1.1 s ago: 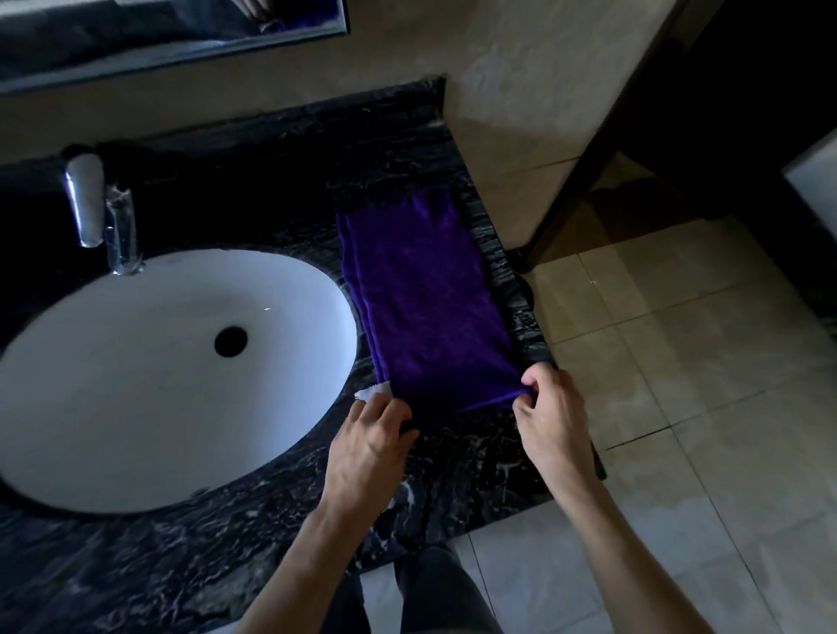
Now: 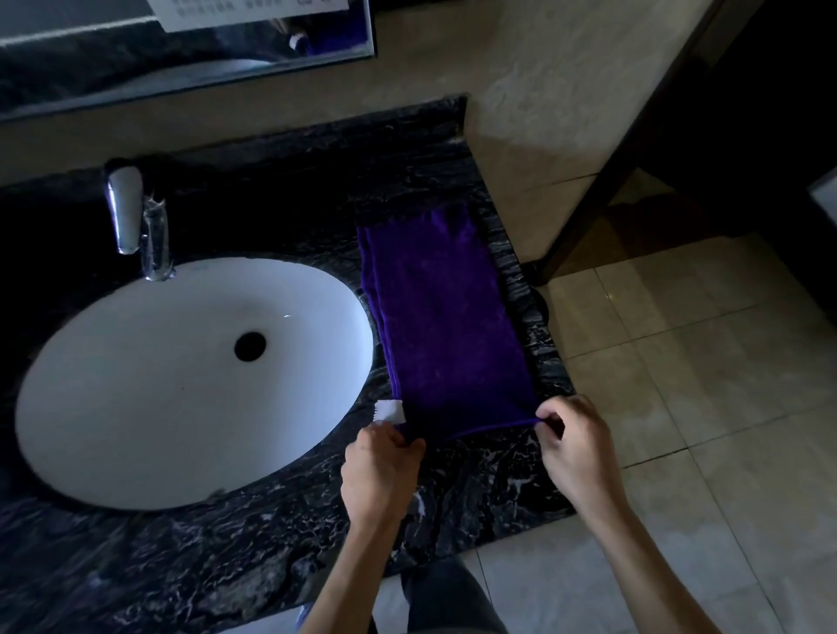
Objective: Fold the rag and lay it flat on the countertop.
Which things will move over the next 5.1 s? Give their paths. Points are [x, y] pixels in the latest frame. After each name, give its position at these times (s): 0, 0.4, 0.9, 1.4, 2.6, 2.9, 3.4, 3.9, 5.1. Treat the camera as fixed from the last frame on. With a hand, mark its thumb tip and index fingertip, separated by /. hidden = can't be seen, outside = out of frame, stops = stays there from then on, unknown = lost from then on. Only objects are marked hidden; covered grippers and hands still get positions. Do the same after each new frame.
purple rag: [447, 323] [446, 322] [446, 322] [445, 311] [428, 277] [428, 277] [428, 277] [428, 277] [438, 287]
left hand: [420, 438]/[408, 450] [408, 397]/[383, 402] [360, 235]/[362, 244] [368, 227]/[361, 228] [416, 267]/[394, 239] [435, 372]/[412, 329] [441, 387]/[421, 347] [372, 222]/[361, 205] [356, 229]/[357, 211]
right hand: [542, 426]/[538, 421] [532, 412]/[550, 420] [500, 229]/[486, 227] [463, 213]/[462, 214] [436, 250]/[450, 217] [466, 344]/[481, 303] [469, 371]/[480, 327] [455, 208]/[455, 192] [497, 198]/[490, 191]

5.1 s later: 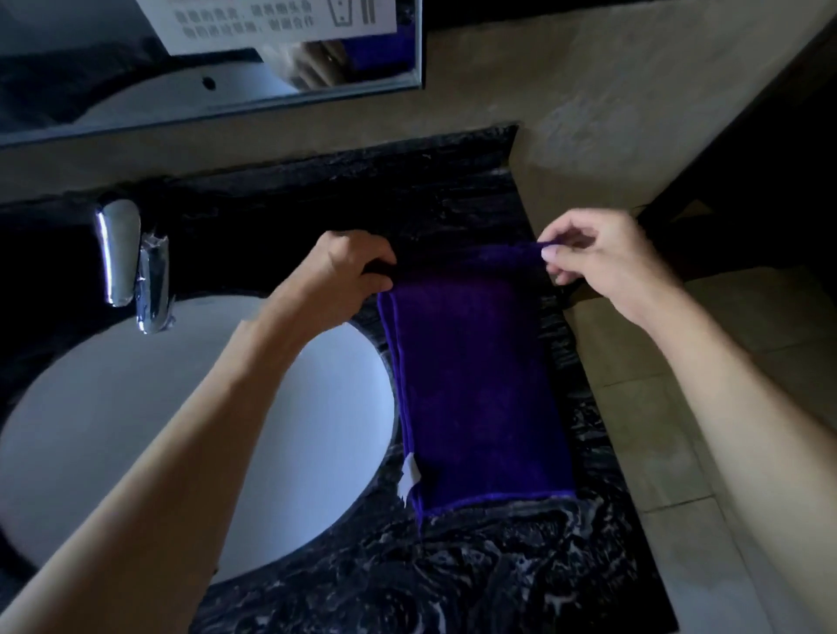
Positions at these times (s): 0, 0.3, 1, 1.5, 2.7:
purple rag: [477, 366] [489, 412] [490, 431] [475, 418] [441, 276]
left hand: [383, 282]/[385, 261] [403, 415]/[410, 410] [452, 434]/[447, 432] [461, 408]/[429, 364] [429, 283]/[415, 247]
right hand: [549, 254]/[544, 248] [585, 397]/[580, 385] [560, 416]/[548, 389] [482, 400]/[506, 348] [449, 280]/[460, 244]

